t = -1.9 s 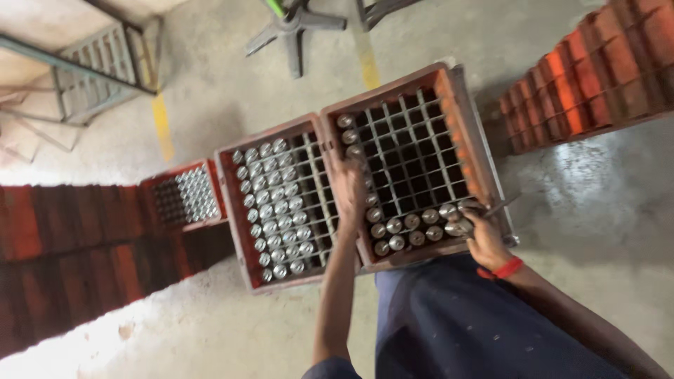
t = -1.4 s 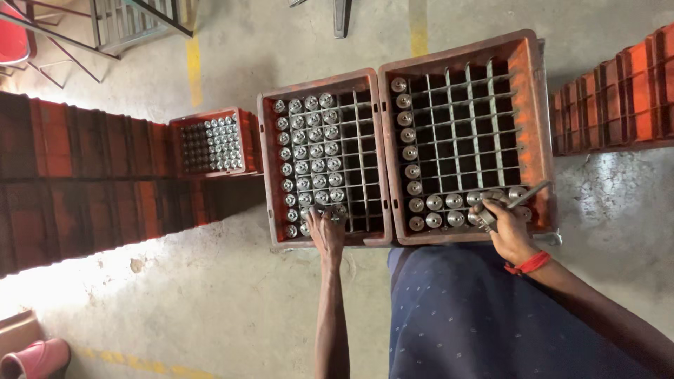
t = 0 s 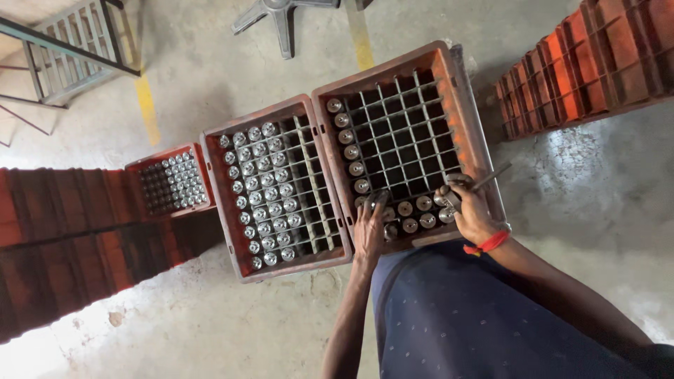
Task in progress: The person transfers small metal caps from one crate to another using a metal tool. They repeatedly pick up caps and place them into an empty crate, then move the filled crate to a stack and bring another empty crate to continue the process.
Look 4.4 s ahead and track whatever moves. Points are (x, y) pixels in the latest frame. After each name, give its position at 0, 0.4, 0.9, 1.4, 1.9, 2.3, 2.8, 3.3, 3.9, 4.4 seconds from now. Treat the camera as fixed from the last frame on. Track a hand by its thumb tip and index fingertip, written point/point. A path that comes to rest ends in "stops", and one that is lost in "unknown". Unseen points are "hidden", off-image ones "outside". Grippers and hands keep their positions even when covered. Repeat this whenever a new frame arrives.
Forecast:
metal rod tool: (476, 186) (474, 203) (451, 208) (433, 209) (478, 184) (481, 205) (467, 207) (434, 199) (481, 177) (481, 200)
cylindrical metal cap: (294, 220) (296, 220) (281, 242) (412, 237) (374, 183) stops
cylindrical metal cap: (290, 205) (290, 205) (290, 205) (290, 205) (290, 205) (290, 206) (273, 225) (411, 229) (370, 164) (370, 162)
left hand: (381, 214)/(380, 193) (309, 228)/(296, 219) (305, 234)/(297, 230) (423, 246)/(415, 235) (374, 200)/(372, 176) (311, 210)/(302, 203) (291, 230)/(275, 214) (421, 238)/(413, 226) (370, 177)/(366, 155) (298, 191)/(282, 185)
right hand: (453, 186)/(450, 181) (450, 199)/(447, 198) (428, 210)/(425, 206) (405, 212)/(402, 210) (454, 183)/(452, 177) (456, 201)/(455, 198) (440, 208)/(438, 203) (408, 203)/(406, 200) (457, 196)/(450, 175) (457, 196)/(455, 191)

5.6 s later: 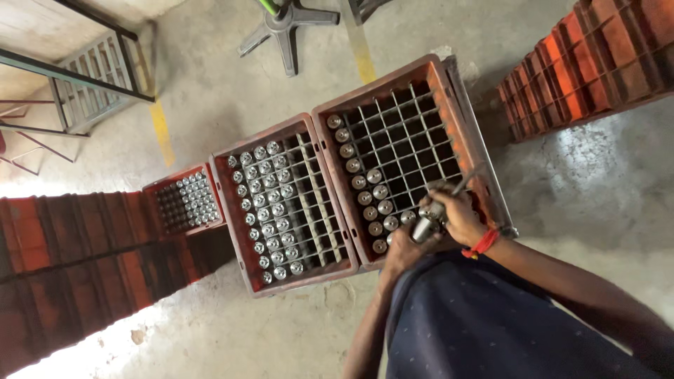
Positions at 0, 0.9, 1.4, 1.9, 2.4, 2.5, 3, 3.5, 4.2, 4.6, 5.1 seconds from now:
metal rod tool: (455, 192) (478, 206) (449, 204) (435, 208) (493, 174) (490, 184) (491, 203) (451, 210) (462, 182) (485, 189) (489, 210)
cylindrical metal cap: (423, 228) (368, 158) stops
cylindrical metal cap: (286, 191) (288, 191) (324, 218) (417, 237) (359, 145) stops
cylindrical metal cap: (283, 176) (283, 176) (283, 176) (283, 176) (283, 176) (283, 176) (283, 174) (328, 209) (414, 217) (355, 129) (357, 128)
left hand: (433, 234)/(419, 217) (301, 189)/(286, 183) (349, 211)/(345, 216) (430, 246)/(418, 233) (359, 157)/(355, 137) (353, 157)/(352, 141) (297, 172)/(280, 167) (348, 204)/(342, 212) (419, 220)/(408, 206) (352, 140)/(353, 122) (293, 156)/(276, 153)
right hand: (434, 199)/(428, 191) (454, 204)/(451, 201) (427, 209)/(423, 205) (410, 213)/(406, 211) (472, 167)/(464, 167) (469, 181)/(461, 176) (466, 205)/(462, 197) (433, 215)/(426, 206) (443, 189)/(435, 180) (462, 185)/(462, 178) (466, 208)/(463, 202)

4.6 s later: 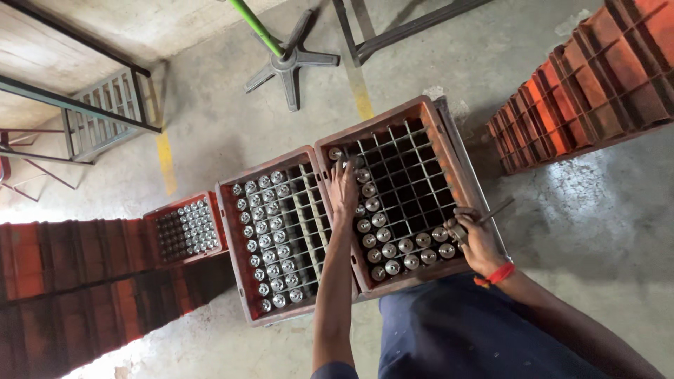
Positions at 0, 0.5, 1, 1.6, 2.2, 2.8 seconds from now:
metal rod tool: (480, 220) (485, 240) (454, 241) (432, 240) (485, 221) (496, 246)
cylindrical metal cap: (282, 191) (286, 190) (315, 230) (418, 271) (353, 148) (362, 146)
left hand: (353, 172)/(353, 156) (295, 187)/(279, 184) (337, 225)/(328, 225) (430, 282)/(426, 268) (351, 167)/(349, 148) (291, 174)/(277, 171)
right hand: (459, 216)/(458, 209) (463, 238)/(460, 232) (435, 241)/(433, 236) (407, 247)/(404, 247) (463, 216)/(461, 210) (474, 250)/(471, 236)

